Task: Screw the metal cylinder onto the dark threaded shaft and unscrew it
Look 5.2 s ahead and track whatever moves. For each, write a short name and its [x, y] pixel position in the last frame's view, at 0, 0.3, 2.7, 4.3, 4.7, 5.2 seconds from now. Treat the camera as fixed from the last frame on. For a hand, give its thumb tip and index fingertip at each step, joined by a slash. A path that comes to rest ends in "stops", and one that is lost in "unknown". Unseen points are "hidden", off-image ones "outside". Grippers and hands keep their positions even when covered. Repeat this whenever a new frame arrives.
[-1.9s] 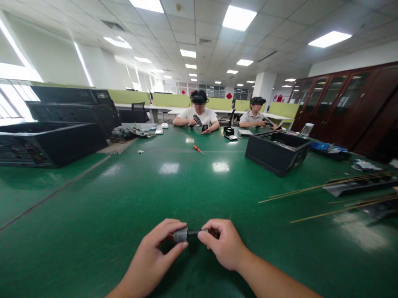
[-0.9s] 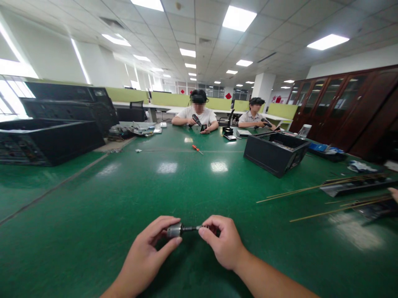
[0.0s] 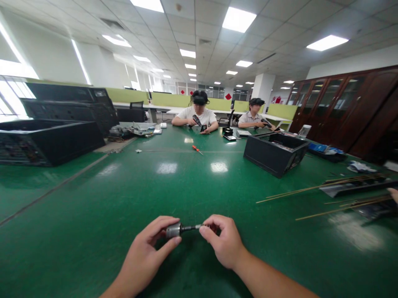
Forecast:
small metal coil spring: [210, 227] [210, 228] [190, 248] hidden hidden hidden
right hand: [201, 228]/[202, 236] [201, 230]/[202, 237] [185, 266]/[182, 252] [186, 295]/[170, 278] outside/[170, 280] [186, 271]/[178, 247]

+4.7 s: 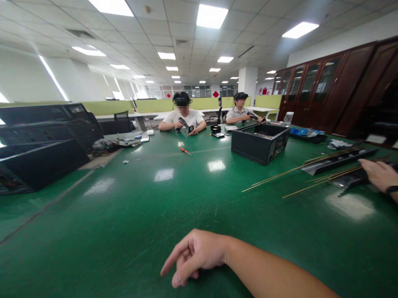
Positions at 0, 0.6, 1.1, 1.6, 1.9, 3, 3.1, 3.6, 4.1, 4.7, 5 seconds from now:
small metal coil spring: hidden hidden [187, 231] [191, 229] [191, 229] [192, 230] [193, 229] [192, 230] [192, 230] [194, 227] [195, 228]
right hand: [172, 292]/[159, 279] [173, 267]/[167, 247] [199, 233]/[187, 215] [193, 237]/[189, 226] [191, 238]/[187, 230] [191, 237]/[188, 232] [191, 236]/[189, 232] [192, 237]/[189, 233] [191, 237]/[190, 232] [193, 235]/[192, 230] [191, 237]/[193, 230]

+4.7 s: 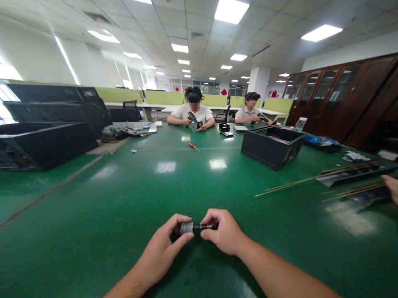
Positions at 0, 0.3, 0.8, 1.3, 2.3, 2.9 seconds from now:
metal cylinder with dark shaft: [188, 228] [188, 228] [187, 226] [186, 225] [184, 223] [182, 222]
small metal coil spring: [205, 227] [205, 227] [206, 225] [207, 224] [209, 223] [210, 221]
left hand: [191, 231]/[192, 224] [191, 231]/[191, 224] [190, 230]/[191, 222] [190, 230]/[190, 221] [188, 226]/[188, 219] [185, 223]/[185, 217]
right hand: [203, 235]/[203, 229] [201, 236]/[203, 229] [201, 235]/[204, 228] [201, 233]/[204, 226] [201, 232]/[205, 224] [202, 231]/[207, 222]

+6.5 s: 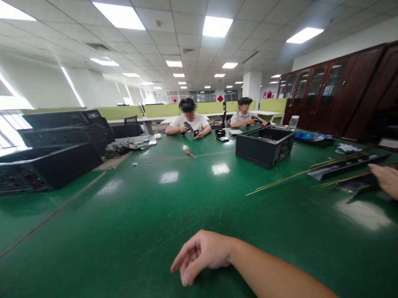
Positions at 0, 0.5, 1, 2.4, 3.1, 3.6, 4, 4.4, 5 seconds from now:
metal cylinder with dark shaft: hidden hidden [151, 247] [188, 238] stops
right hand: [185, 291]/[173, 274] [184, 292]/[172, 275] [183, 255]/[179, 239] [199, 242]/[195, 238] [199, 243]/[197, 240] [199, 242]/[198, 239] [199, 243]/[198, 238] [198, 241]/[199, 238] [198, 240]/[199, 238]

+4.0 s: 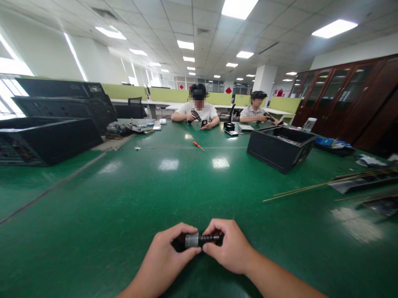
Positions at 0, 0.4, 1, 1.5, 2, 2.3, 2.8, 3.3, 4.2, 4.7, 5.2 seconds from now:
small metal coil spring: [207, 238] [207, 239] [206, 238] [206, 237] [210, 235] [209, 235] [210, 234] stops
left hand: [197, 248]/[198, 238] [197, 246]/[199, 238] [196, 247]/[198, 238] [196, 247]/[196, 236] [196, 245]/[196, 234] [195, 244]/[196, 233] [195, 244]/[195, 232] [195, 245]/[196, 232] [195, 244]/[195, 232] stops
right hand: [206, 249]/[206, 244] [206, 247]/[206, 243] [205, 245]/[207, 244] [206, 243]/[208, 242] [206, 243]/[208, 242] [206, 243]/[208, 242] [206, 241]/[208, 241] [205, 241]/[208, 241] [205, 240]/[208, 242] stops

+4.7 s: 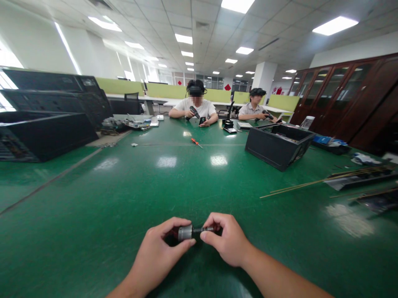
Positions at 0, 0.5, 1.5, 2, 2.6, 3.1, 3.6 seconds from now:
metal cylinder with dark shaft: [187, 233] [186, 231] [183, 227] [182, 225] [180, 224] stops
left hand: [192, 239]/[191, 227] [192, 238]/[189, 226] [191, 230]/[187, 224] [188, 225]/[186, 221] [187, 225]/[185, 220] [187, 224]/[184, 221] [185, 221]/[183, 219]

